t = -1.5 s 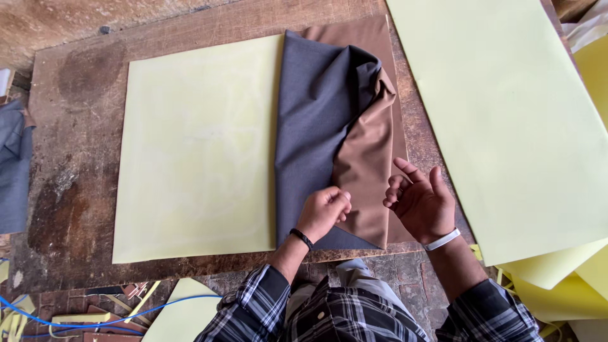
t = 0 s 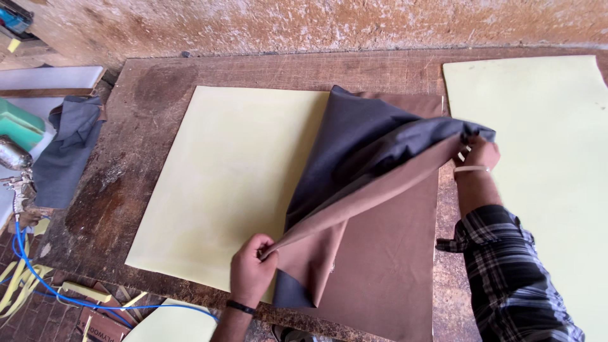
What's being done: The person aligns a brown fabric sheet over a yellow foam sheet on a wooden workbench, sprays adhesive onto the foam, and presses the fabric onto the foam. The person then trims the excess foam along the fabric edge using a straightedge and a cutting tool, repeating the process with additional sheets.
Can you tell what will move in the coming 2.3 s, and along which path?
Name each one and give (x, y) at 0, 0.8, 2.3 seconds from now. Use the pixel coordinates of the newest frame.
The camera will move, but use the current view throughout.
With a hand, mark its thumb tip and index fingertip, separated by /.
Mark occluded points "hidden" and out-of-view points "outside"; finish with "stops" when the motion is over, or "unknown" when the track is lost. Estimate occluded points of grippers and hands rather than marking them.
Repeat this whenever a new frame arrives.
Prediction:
brown fabric sheet with grey backing: (366, 199) (312, 200) (206, 185)
left hand: (275, 247)/(272, 244) (116, 259)/(100, 259) (127, 248)/(120, 244)
right hand: (474, 132)/(474, 129) (432, 46)/(431, 46) (207, 54)/(205, 53)

